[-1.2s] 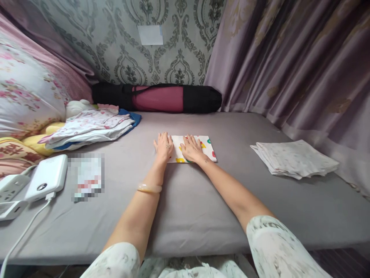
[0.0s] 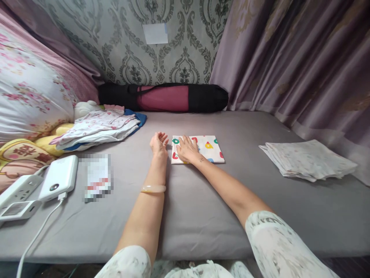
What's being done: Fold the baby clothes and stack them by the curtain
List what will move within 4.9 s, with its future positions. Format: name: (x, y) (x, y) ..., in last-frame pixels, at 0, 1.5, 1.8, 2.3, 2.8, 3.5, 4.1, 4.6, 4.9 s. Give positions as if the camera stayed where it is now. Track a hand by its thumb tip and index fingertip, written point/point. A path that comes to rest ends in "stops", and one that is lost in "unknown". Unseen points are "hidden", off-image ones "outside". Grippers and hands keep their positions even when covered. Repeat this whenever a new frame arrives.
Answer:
left hand: (157, 133)/(160, 133) (163, 131)/(167, 133) (164, 131)/(167, 133) (165, 131)/(168, 133) (185, 138)/(186, 137) (193, 143)/(191, 140) (188, 134)/(184, 134) (184, 136)/(183, 131) (184, 123)/(184, 118)
right hand: (177, 145)/(180, 137) (191, 143)/(194, 137) (198, 141)/(201, 136) (205, 141)/(208, 136) (203, 143)/(206, 136) (203, 143)/(204, 136) (205, 137)/(203, 136) (207, 140)/(203, 138) (213, 133)/(210, 132)

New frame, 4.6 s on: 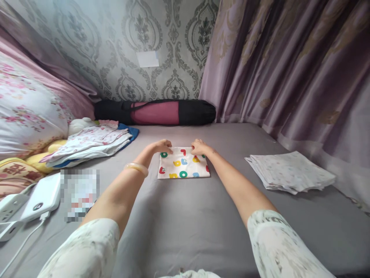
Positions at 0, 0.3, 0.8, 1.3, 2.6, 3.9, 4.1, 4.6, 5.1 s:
white baby garment with colorful letters: (184, 162) (184, 159) (186, 145) (185, 156) stops
left hand: (172, 150)/(171, 145) (170, 138)/(170, 134) (169, 147)/(175, 144) (162, 169)/(174, 166) (185, 152)/(184, 147) (183, 152)/(179, 147) (180, 151)/(176, 146) (177, 151)/(171, 146) (175, 151)/(169, 147)
right hand: (194, 153)/(191, 151) (198, 148)/(196, 146) (205, 146)/(197, 146) (207, 169)/(197, 167) (187, 153)/(185, 147) unknown

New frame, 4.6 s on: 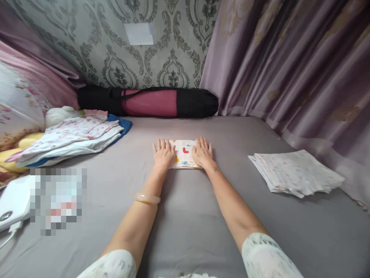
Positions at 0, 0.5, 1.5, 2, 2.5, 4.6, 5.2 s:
white baby garment with colorful letters: (183, 154) (183, 154) (183, 154) (183, 154) (185, 154) (240, 155) (308, 169)
left hand: (174, 147)/(168, 141) (173, 148)/(166, 142) (181, 151)/(178, 144) (177, 150)/(175, 143) (173, 149)/(173, 145) (221, 147)/(214, 145) (285, 166)/(277, 166)
right hand: (194, 147)/(197, 140) (196, 147)/(199, 142) (185, 150)/(186, 143) (181, 153)/(180, 145) (193, 145)/(190, 141) (256, 152)/(255, 153) (326, 154)/(324, 158)

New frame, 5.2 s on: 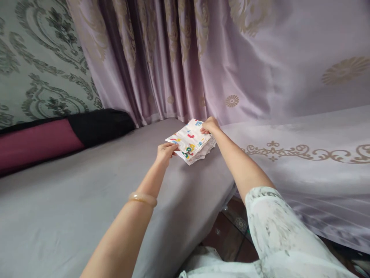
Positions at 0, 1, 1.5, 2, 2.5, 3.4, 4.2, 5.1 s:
white baby garment with colorful letters: (190, 140) (197, 140) (197, 140) (181, 145) stops
left hand: (180, 144)/(178, 147) (185, 148)/(186, 150) (185, 148)/(186, 150) (163, 160)/(160, 163) (130, 178)/(128, 180) (93, 196)/(93, 200) (46, 217)/(52, 218) unknown
right hand: (200, 127)/(201, 129) (208, 132)/(209, 133) (202, 133)/(205, 133) (201, 132)/(203, 132) (194, 133)/(196, 132) (180, 143)/(180, 143) (108, 182)/(110, 176) (109, 183)/(109, 176)

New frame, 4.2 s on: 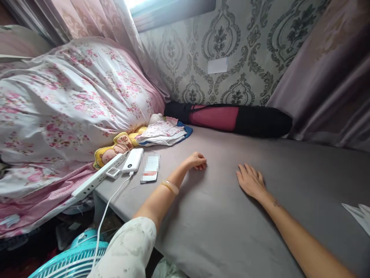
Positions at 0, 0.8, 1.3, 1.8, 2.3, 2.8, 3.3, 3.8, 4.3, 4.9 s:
pink heart-print baby shirt: (160, 130) (163, 129) (165, 127) (186, 133) (217, 143) (232, 152) (237, 154) (265, 182) (267, 183) (263, 185)
left hand: (205, 161)/(206, 164) (149, 135)/(146, 134) (158, 128)/(157, 127) unknown

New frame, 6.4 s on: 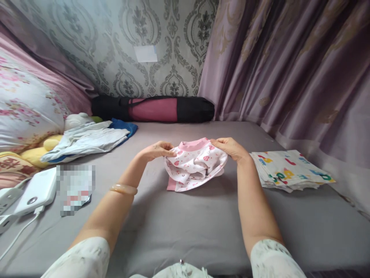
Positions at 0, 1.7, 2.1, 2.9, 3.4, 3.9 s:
pink heart-print baby shirt: (195, 163) (184, 129) (185, 121) (186, 124) (192, 132) (182, 188)
left hand: (177, 155)/(175, 154) (154, 94)/(156, 97) (153, 88)/(155, 92) (153, 85)/(158, 85) (131, 76)/(141, 74) (160, 136)/(158, 142)
right hand: (209, 141)/(210, 148) (217, 89)/(217, 93) (215, 87)/(214, 93) (226, 88)/(222, 85) (250, 84)/(244, 89) (208, 141)/(209, 143)

